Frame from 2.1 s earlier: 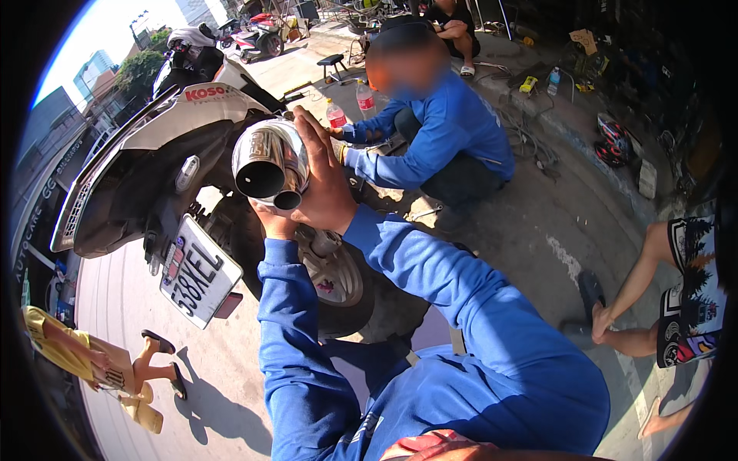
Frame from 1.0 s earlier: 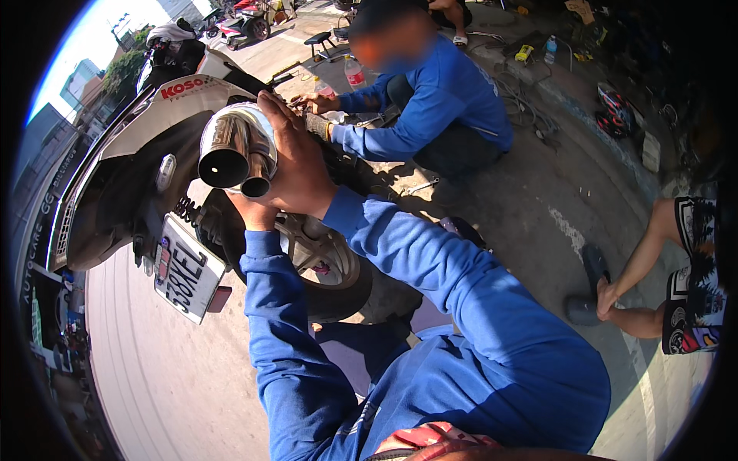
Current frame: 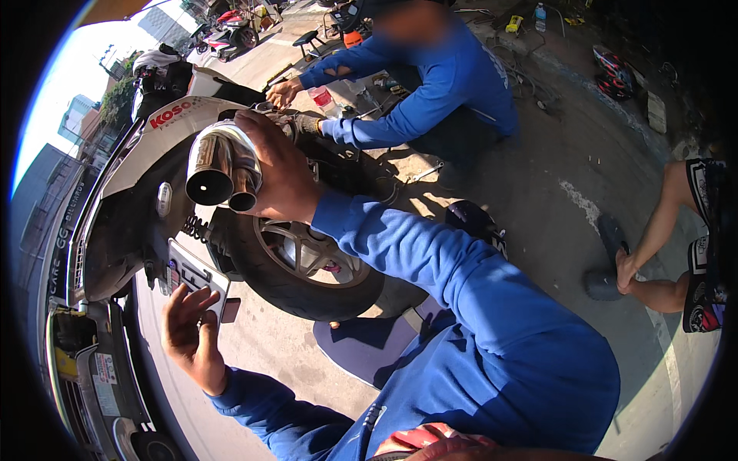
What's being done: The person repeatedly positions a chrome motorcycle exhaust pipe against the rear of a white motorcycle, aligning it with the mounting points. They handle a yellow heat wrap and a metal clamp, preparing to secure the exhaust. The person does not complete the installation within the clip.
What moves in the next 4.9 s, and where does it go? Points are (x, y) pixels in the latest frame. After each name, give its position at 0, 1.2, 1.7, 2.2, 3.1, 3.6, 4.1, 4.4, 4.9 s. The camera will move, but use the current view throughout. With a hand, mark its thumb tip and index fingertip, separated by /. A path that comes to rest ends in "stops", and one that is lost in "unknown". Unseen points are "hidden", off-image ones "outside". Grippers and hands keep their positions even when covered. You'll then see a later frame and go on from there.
chrome exhaust muffler: (226, 159) (366, 81) (457, 82) (448, 102) (198, 120) stops
white motorcycle: (156, 179) (156, 179) (156, 179) (156, 179) (177, 163) (195, 148) (192, 142) stops
left hand: (204, 314)/(183, 288) (85, 227)/(69, 235) unknown
right hand: (236, 207)/(237, 119) (347, 94)/(394, 25) (491, 90)/(520, 68) (474, 125)/(493, 117) (151, 230)/(174, 203) (148, 248)/(167, 250) (146, 284)/(161, 335) (148, 259)/(159, 281) (138, 243)/(154, 272)

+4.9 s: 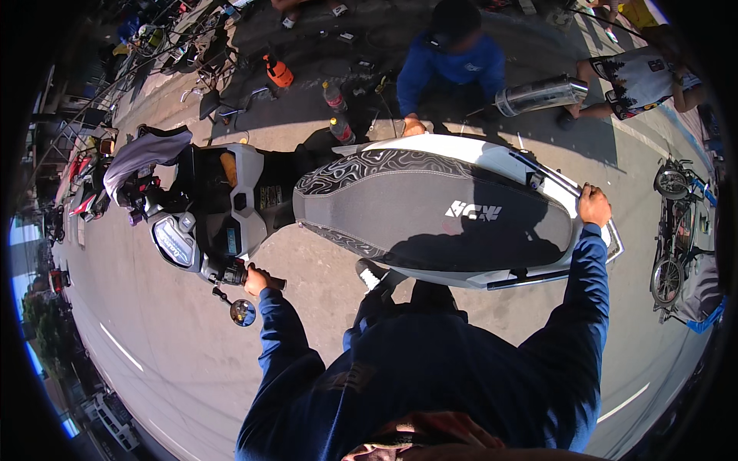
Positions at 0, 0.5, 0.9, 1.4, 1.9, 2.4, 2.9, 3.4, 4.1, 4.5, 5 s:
chrome exhaust muffler: (540, 96) (540, 96) (540, 96) (540, 96) (540, 96) (540, 96) (540, 96) (540, 96) (558, 120) (542, 109) (547, 126)
white motorcycle: (369, 211) (372, 209) (378, 202) (381, 194) (391, 188) stops
left hand: (249, 265)/(253, 272) (248, 249)/(254, 256) (242, 242)/(248, 249) (260, 246)/(257, 245) (393, 331)/(395, 328) (402, 299)/(401, 299) (566, 309)/(564, 305) (591, 227)/(592, 228) (558, 121)/(547, 127) (551, 111)/(557, 122) (560, 141)/(559, 155)
right hand: (587, 185)/(589, 191) (580, 177)/(586, 177) (576, 172)/(582, 175) (555, 218)/(570, 205) (461, 379)/(461, 378) (521, 366)/(518, 363) (580, 293)/(581, 282) (622, 245)/(620, 247) (535, 111)/(524, 95) (539, 128)/(535, 113) (548, 140)/(548, 128)

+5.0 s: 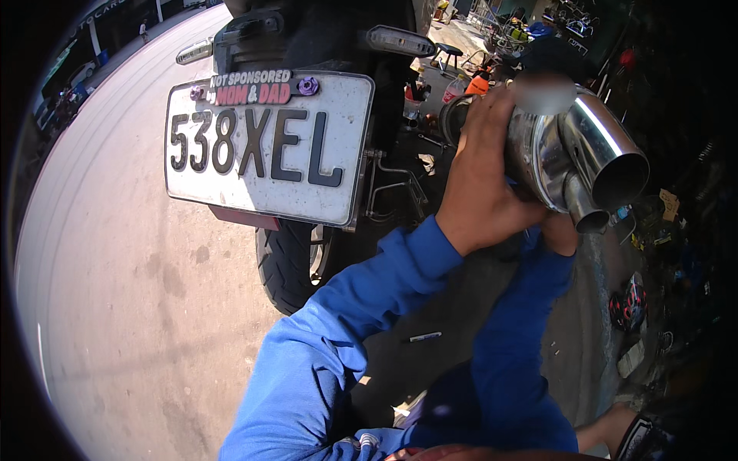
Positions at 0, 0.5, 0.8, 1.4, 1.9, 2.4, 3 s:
chrome exhaust muffler: (553, 144) (534, 132) (474, 136) (491, 151) (505, 165) (513, 179) (525, 204)
left hand: (544, 203)/(505, 90) (531, 186)/(488, 70) (506, 181)/(478, 69) (510, 191)/(514, 78) (488, 185)/(495, 77) (519, 208)/(532, 75) (505, 240)/(521, 110)
right hand: (524, 172)/(551, 137) (493, 161)/(537, 110) (483, 166)/(568, 94) (462, 162)/(534, 100) (468, 178)/(527, 108) (492, 194)/(577, 116) (486, 215)/(556, 147)

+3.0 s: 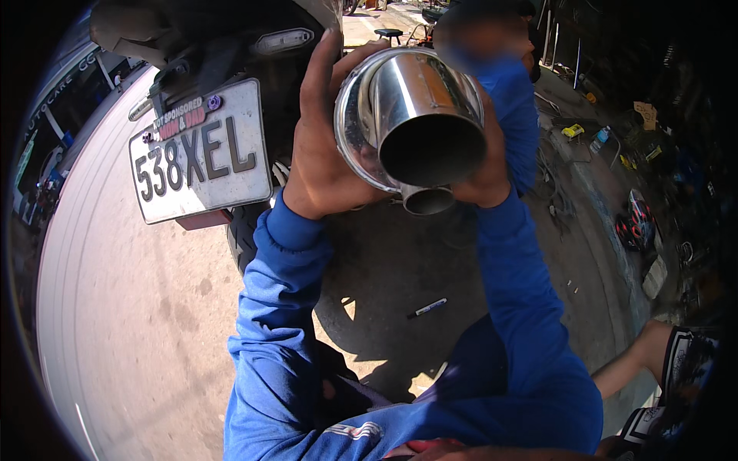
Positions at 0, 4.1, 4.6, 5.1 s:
right hand: (400, 153)/(443, 66) (389, 104)/(413, 44) (376, 118)/(402, 48) (361, 116)/(400, 31)

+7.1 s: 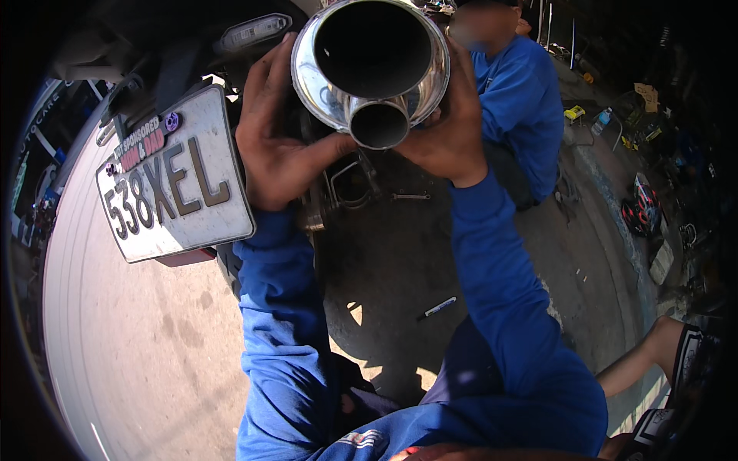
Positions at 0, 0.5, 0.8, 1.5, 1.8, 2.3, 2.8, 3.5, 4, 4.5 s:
chrome exhaust muffler: (370, 69) (378, 91) (375, 90) (345, 96) (342, 95) (352, 91) (349, 82) (370, 91) stops
left hand: (367, 141)/(291, 38) (369, 153)/(298, 54) (363, 156)/(294, 54) (344, 148)/(271, 68) (337, 148)/(271, 71) (337, 146)/(287, 67) (340, 140)/(283, 60) (365, 141)/(299, 51) (359, 159)/(303, 49) (357, 158)/(305, 51)
right hand: (363, 132)/(411, 30) (375, 143)/(425, 42) (376, 145)/(427, 39) (361, 154)/(402, 43) (359, 159)/(398, 46) (353, 156)/(392, 45) (359, 148)/(404, 35) (374, 139)/(421, 34) (371, 144)/(410, 45) (371, 148)/(410, 44)

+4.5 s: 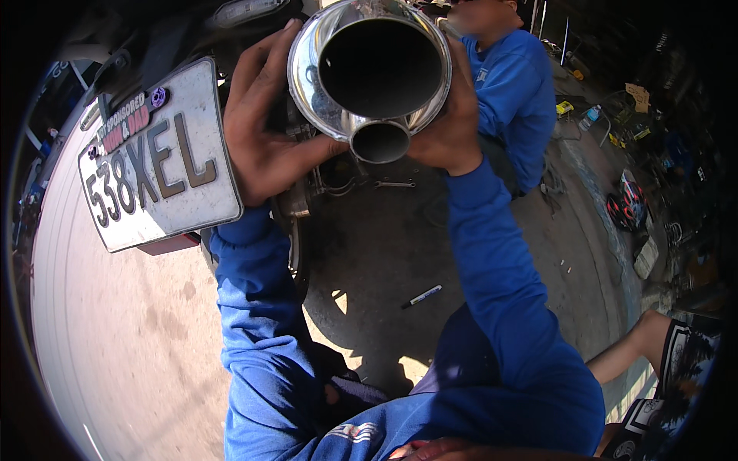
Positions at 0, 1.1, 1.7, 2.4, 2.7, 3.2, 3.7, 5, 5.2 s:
left hand: (349, 138)/(302, 26) (357, 141)/(308, 41) (358, 141)/(305, 37) (358, 133)/(306, 32) (364, 132)/(311, 29) (355, 127)/(301, 16) (364, 128)/(311, 25) (359, 139)/(305, 33) (357, 135)/(308, 31)
right hand: (362, 129)/(410, 24) (367, 124)/(420, 21) (366, 120)/(415, 22) (369, 125)/(424, 20) (372, 119)/(422, 20) (373, 115)/(413, 25) (375, 124)/(419, 23) stops

